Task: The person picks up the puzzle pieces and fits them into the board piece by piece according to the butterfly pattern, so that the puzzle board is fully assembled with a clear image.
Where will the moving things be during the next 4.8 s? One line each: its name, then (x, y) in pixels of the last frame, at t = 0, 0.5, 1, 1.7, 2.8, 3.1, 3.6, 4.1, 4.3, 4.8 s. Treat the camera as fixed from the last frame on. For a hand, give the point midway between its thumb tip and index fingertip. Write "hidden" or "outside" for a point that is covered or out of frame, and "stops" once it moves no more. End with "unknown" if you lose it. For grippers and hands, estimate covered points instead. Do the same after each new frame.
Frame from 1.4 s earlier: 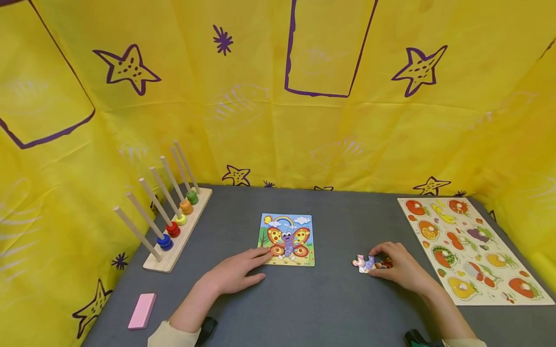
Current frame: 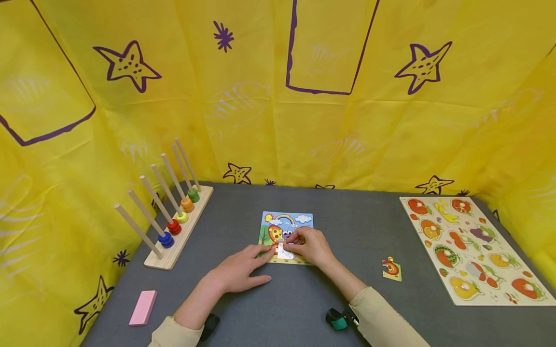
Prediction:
orange wing corner puzzle piece: (392, 270) (392, 270) (392, 270) (392, 270) (392, 270) (389, 268) (386, 265) (304, 247) (302, 249) (302, 252)
left hand: (269, 267) (269, 266) (270, 265) (271, 265) (282, 267) (282, 268) (284, 269) (285, 270) (285, 270) (290, 273)
right hand: (283, 247) (283, 247) (284, 247) (287, 246) (298, 255) (358, 259) (384, 269) (309, 247) (305, 246) (303, 247)

